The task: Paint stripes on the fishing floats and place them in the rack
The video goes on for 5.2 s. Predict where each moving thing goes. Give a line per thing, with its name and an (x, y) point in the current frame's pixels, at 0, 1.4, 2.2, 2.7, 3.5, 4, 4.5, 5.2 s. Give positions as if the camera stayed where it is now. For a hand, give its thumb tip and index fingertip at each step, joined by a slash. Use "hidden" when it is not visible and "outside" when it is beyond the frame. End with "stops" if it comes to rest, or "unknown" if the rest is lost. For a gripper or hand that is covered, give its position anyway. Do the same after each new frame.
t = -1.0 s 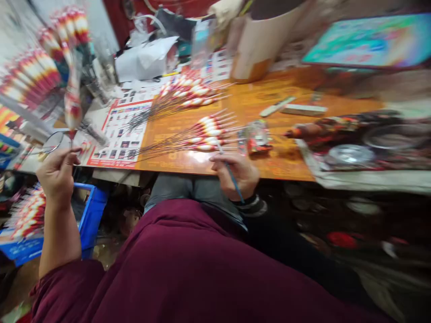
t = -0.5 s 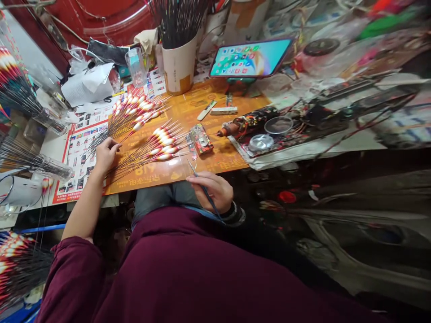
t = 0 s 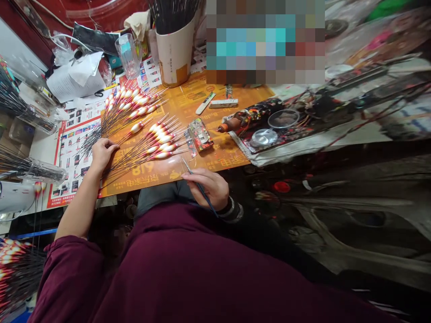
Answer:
blue-handled paintbrush: (201, 188) (204, 192) (207, 184) (217, 177) (215, 171) (216, 171) (202, 180) (187, 180)
red and white fishing float: hidden (163, 153) (184, 139) (189, 137) (191, 136) (191, 136) (190, 138) (189, 141)
left hand: (117, 146)/(115, 146) (133, 162)/(132, 164) (153, 152)/(153, 153) (158, 149)/(157, 152) (160, 151)/(159, 152) (160, 151)/(158, 152) (160, 151)/(159, 153) (162, 153)/(160, 155)
right hand: (188, 183)/(183, 178) (193, 185)/(186, 175) (192, 176)/(188, 168) (204, 165)/(199, 158) (205, 164)/(200, 154) (204, 162)/(199, 152) (191, 172)/(186, 163) (179, 174)/(173, 167)

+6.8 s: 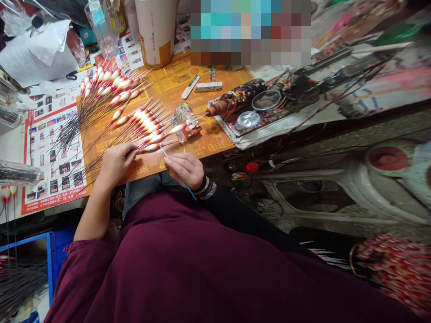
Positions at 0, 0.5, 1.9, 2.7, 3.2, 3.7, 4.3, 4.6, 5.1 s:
blue-handled paintbrush: (180, 175) (139, 204) (111, 209) (141, 206) (144, 208) (144, 212) (144, 211) (148, 208) (184, 197)
red and white fishing float: (177, 128) (177, 136) (163, 151) (172, 139) (8, 187) hidden hidden hidden hidden
left hand: (138, 149)/(139, 151) (106, 177)/(105, 178) (106, 184)/(105, 183) (116, 163)/(119, 165) outside unknown
right hand: (169, 167)/(163, 162) (132, 202)/(119, 201) (111, 208)/(93, 208) (132, 203)/(119, 202) (135, 204)/(122, 207) (135, 205)/(121, 210) (135, 205)/(121, 209) (138, 202)/(124, 204) (171, 188)/(161, 184)

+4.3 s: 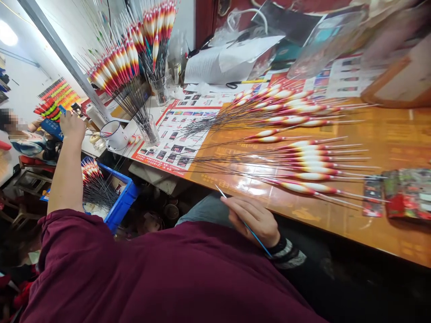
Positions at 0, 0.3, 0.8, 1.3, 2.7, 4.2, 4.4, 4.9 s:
blue-handled paintbrush: (244, 222) (259, 223) (357, 258) (421, 276) outside outside outside (340, 221)
red and white fishing float: (314, 187) (314, 187) (314, 187) (314, 187) (382, 168) (383, 168) (387, 169) (402, 177)
left hand: (81, 121)/(82, 126) (118, 123)/(114, 121) (240, 167)/(241, 163) (245, 154)/(240, 156) (303, 158)/(294, 162) (305, 160)/(294, 161) (303, 160)/(292, 162) (305, 163)/(288, 165)
right hand: (230, 209)/(224, 199) (242, 209)/(235, 197) (322, 233)/(325, 215) (371, 247)/(388, 227) (427, 227)/outside outside (417, 225)/outside (324, 205)/(325, 190)

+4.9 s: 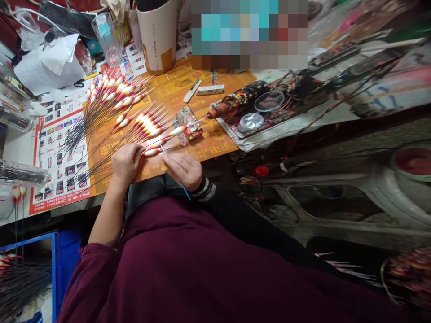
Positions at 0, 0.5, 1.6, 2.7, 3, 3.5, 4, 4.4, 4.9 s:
blue-handled paintbrush: (176, 172) (175, 172) (176, 172) (117, 213) (114, 210) (115, 209) (117, 214) (136, 212) (138, 216)
red and white fishing float: (178, 130) (178, 131) (178, 131) (160, 158) (153, 164) (153, 164) (153, 163) (165, 153) (55, 186)
left hand: (144, 148)/(142, 151) (145, 148)/(143, 151) (144, 148)/(143, 151) (110, 183)/(107, 184) (108, 186)/(107, 186) (108, 186)/(107, 186) (108, 186)/(107, 186) (122, 166)/(127, 167) outside
right hand: (168, 166)/(160, 160) (166, 166)/(160, 157) (168, 166)/(162, 157) (114, 212)/(99, 210) (113, 208)/(98, 208) (113, 207)/(98, 207) (117, 211)/(101, 212) (129, 208)/(114, 210) (131, 212)/(116, 216)

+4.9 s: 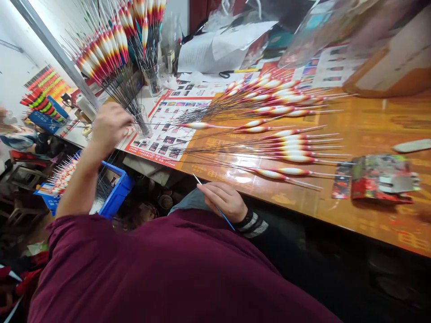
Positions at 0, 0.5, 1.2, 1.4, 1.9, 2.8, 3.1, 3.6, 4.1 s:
blue-handled paintbrush: (215, 203) (215, 203) (215, 202) (227, 199) (295, 222) (389, 236) (370, 218) (368, 216) (365, 221)
red and white fishing float: (271, 174) (271, 174) (271, 174) (271, 174) (271, 174) (353, 149) stops
left hand: (132, 123)/(132, 126) (46, 89)/(34, 103) unknown
right hand: (205, 195)/(197, 186) (204, 194)/(198, 185) (205, 194)/(197, 183) (215, 192)/(210, 180) (274, 206)/(276, 191) (362, 204)/(357, 187) (345, 193)/(363, 183) (342, 192)/(359, 182) (342, 191)/(345, 181)

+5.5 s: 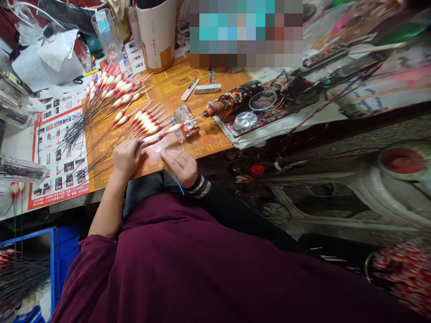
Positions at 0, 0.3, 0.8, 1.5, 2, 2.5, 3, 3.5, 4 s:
blue-handled paintbrush: (172, 169) (172, 167) (171, 167) (163, 188) (118, 208) (116, 204) (114, 204) (113, 204) (137, 205)
red and white fishing float: (173, 128) (174, 129) (175, 128) (174, 131) (160, 151) (152, 157) (152, 157) (150, 159) (155, 156)
left hand: (145, 143)/(143, 146) (144, 143)/(143, 146) (144, 143)/(143, 146) (111, 168)/(111, 170) (104, 182)/(105, 179) (105, 184)/(104, 183) (104, 184)/(104, 183) (104, 185)/(103, 183) (108, 181)/(109, 181)
right hand: (164, 162)/(159, 154) (164, 162)/(158, 154) (164, 162)/(159, 153) (155, 182)/(145, 179) (116, 207)/(100, 207) (112, 203)/(100, 201) (112, 203)/(98, 202) (111, 203)/(97, 202) (132, 202)/(117, 203)

